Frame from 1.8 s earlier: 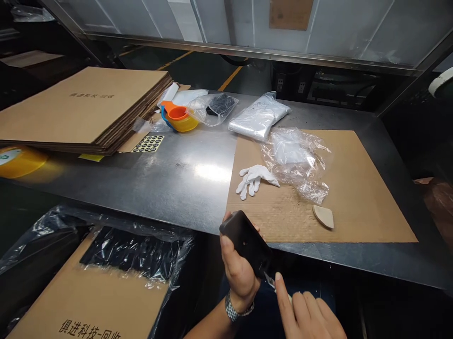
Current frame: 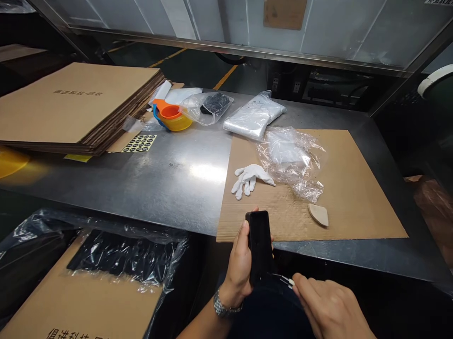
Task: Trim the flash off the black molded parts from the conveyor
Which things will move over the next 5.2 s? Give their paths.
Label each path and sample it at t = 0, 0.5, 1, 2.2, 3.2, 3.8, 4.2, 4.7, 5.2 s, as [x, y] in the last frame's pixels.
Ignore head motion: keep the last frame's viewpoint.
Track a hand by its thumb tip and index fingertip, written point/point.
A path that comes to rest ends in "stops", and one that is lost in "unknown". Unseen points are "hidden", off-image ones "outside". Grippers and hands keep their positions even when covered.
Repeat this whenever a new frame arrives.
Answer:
black molded plastic shell: [260, 247] [262, 248] hidden [284, 266] [295, 292] [278, 266] [288, 280] [287, 285] [283, 285]
cream utility knife: [299, 290] [297, 290] [292, 320] [350, 224] stops
right hand: [302, 287]/[296, 288] [300, 289]/[295, 293] [288, 297]/[281, 324] [272, 305]/[271, 279] [301, 249]/[296, 257] [293, 290]/[290, 248] [299, 258]/[294, 240] [313, 253]/[306, 244] [312, 253]/[302, 256]

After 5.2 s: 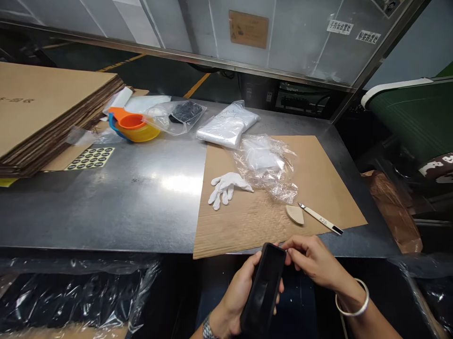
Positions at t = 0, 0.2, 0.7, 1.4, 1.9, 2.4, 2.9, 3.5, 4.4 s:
black molded plastic shell: [263, 288] [262, 285] [260, 279] [255, 259] [258, 271] [261, 277] [260, 278] [259, 277] [261, 280]
cream utility knife: [321, 218] [321, 218] [321, 218] [318, 216] [306, 242] [281, 276] [280, 276] [281, 269] [279, 274]
left hand: [262, 250]/[285, 268] [261, 248]/[285, 264] [259, 243]/[279, 264] [244, 243]/[240, 224] [254, 263]/[245, 239] [259, 267]/[245, 245] [260, 267]/[245, 246] [258, 268]/[244, 246] [263, 272]/[250, 249]
right hand: [288, 251]/[279, 256] [283, 247]/[277, 252] [277, 245]/[271, 233] [310, 218]/[310, 207] [302, 238]/[298, 232] [277, 276]/[271, 252] stops

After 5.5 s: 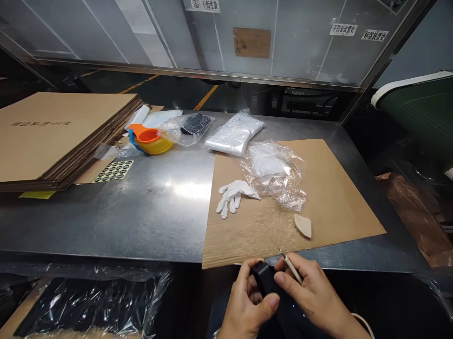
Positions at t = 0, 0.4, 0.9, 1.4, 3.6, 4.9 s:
black molded plastic shell: [270, 290] [275, 302] [275, 307] [274, 306] [272, 220] [272, 220]
small clear plastic bag: hidden hidden hidden hidden [284, 186] [280, 175]
left hand: [277, 297]/[265, 265] [280, 304]/[277, 276] [279, 306]/[278, 277] [275, 301]/[276, 278] [243, 207]/[245, 198] [275, 167]/[281, 149]
right hand: [274, 276]/[276, 280] [271, 268]/[275, 275] [272, 275]/[268, 270] [274, 278]/[267, 269] [276, 185]/[278, 187] [288, 164]/[283, 173]

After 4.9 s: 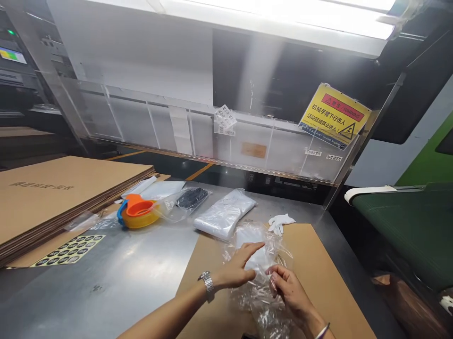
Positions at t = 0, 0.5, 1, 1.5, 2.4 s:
black molded plastic shell: [250, 336] [250, 336] [250, 336] [250, 336] outside
small clear plastic bag: [262, 285] [258, 295] [250, 319] outside outside
left hand: [258, 274]/[266, 247] [255, 280]/[249, 288] [229, 296]/[231, 290] outside outside
right hand: [271, 271]/[267, 279] [275, 277]/[265, 290] [255, 314]/[264, 326] outside outside

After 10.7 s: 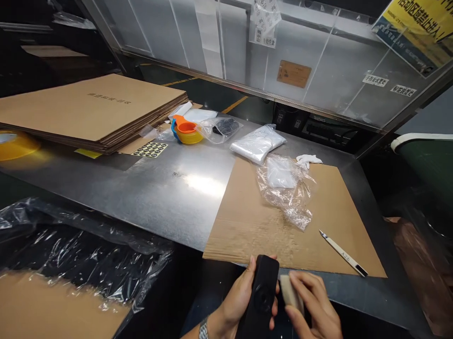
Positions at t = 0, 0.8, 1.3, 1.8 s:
beige wedge-shaped pad: [290, 294] [278, 275] [276, 291] [275, 308]
black molded plastic shell: [260, 297] [268, 303] [259, 297] [247, 272]
left hand: [255, 253]/[279, 264] [262, 269]/[273, 258] [261, 255]/[279, 262] [246, 243]/[259, 254]
right hand: [291, 305]/[288, 281] [281, 283]/[276, 260] unknown

